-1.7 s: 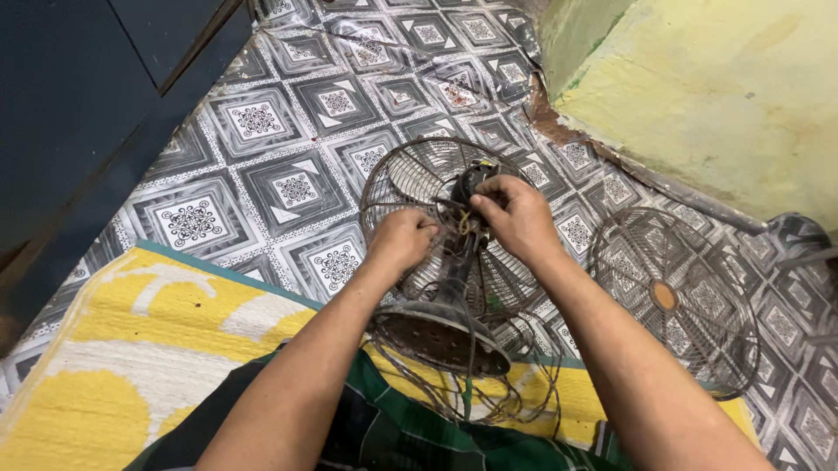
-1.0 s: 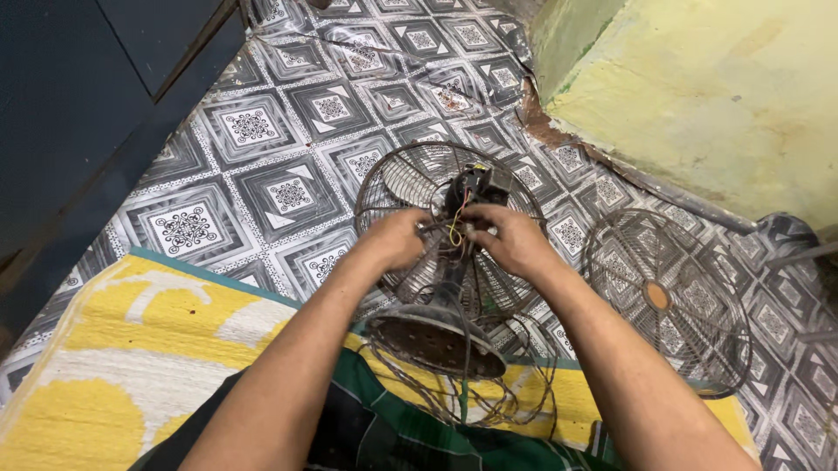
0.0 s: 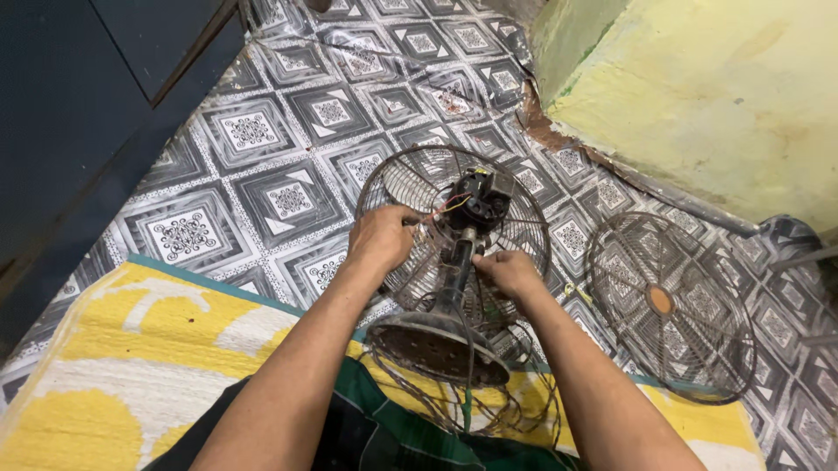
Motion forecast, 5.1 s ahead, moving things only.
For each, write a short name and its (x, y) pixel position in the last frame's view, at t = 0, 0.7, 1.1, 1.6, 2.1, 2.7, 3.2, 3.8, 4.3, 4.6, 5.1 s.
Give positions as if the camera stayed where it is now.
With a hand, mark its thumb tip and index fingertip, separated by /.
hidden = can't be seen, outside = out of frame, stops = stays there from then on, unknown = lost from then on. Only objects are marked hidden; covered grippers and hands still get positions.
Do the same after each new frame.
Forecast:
left hand: (407, 233)/(419, 221) (428, 265)/(442, 246) (427, 271)/(436, 238) (423, 274)/(434, 240) (418, 269)/(435, 239) (425, 261)/(440, 235) (418, 266)/(437, 243) (500, 281)/(482, 279) (486, 310)/(487, 271) (487, 315)/(485, 276) (482, 320)/(490, 291)
right hand: (475, 259)/(483, 266) (492, 219)/(503, 187) (497, 195)/(502, 168) (504, 212)/(511, 224) (495, 202)/(505, 214) (502, 206)/(521, 206) (492, 191)/(501, 165) (493, 192)/(504, 165) (433, 221)/(442, 204) (444, 210)/(449, 202) (445, 180)/(449, 168)

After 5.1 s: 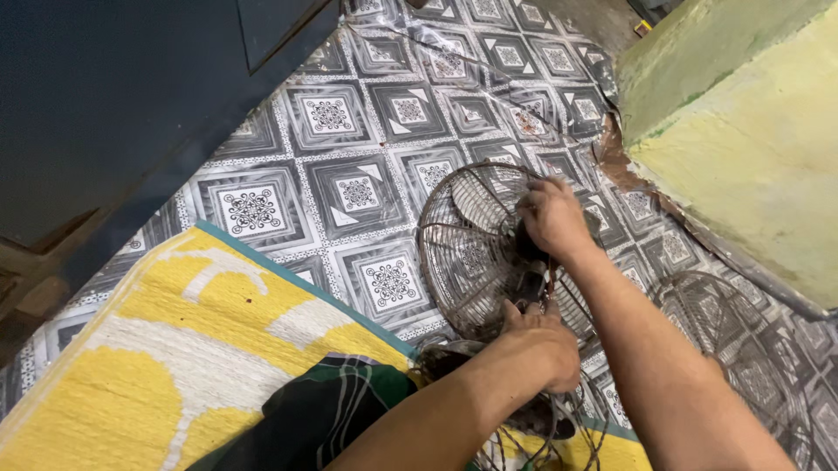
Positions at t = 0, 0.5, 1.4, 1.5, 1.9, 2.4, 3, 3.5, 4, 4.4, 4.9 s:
left hand: (548, 375)/(554, 342) (531, 306)/(541, 276) (493, 241)/(503, 245) (490, 241)/(502, 244) (465, 247)/(512, 229) (463, 267)/(513, 257) (463, 266)/(513, 252) (499, 278)/(512, 253) (496, 274)/(499, 235) (541, 240)/(540, 198) (536, 260)/(548, 228)
right hand: (518, 213)/(523, 201) (551, 213)/(585, 178) (553, 214)/(586, 174) (554, 214)/(586, 176) (556, 215)/(586, 175) (552, 217)/(582, 176) (550, 217)/(579, 180) (548, 242)/(584, 200) (548, 253)/(584, 205) (554, 249)/(583, 203) (562, 257)/(581, 204)

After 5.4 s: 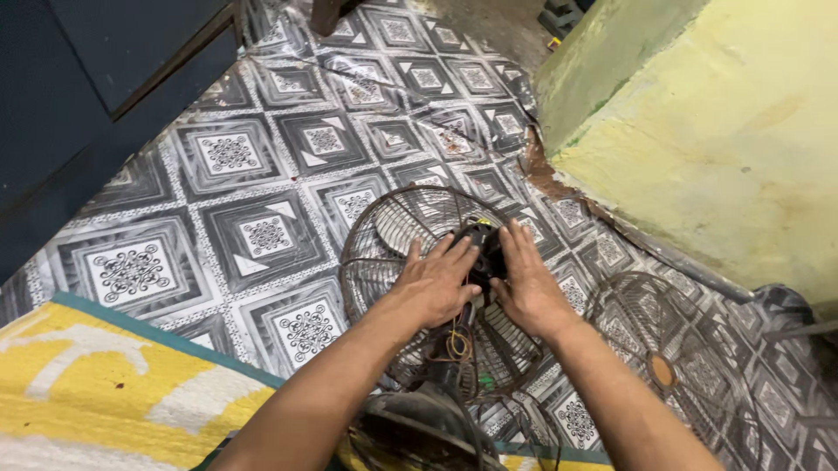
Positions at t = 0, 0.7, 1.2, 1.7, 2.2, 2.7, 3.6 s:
left hand: (476, 290)/(473, 246) (485, 259)/(495, 248) (497, 245)/(510, 232) (492, 257)/(516, 239) (486, 263)/(498, 245) (471, 299)/(498, 235) (456, 321)/(507, 241)
right hand: (494, 281)/(505, 227) (515, 283)/(530, 240) (504, 289)/(526, 241) (492, 287)/(518, 252) (507, 266)/(507, 262) (485, 301)/(521, 247) (486, 330)/(524, 243)

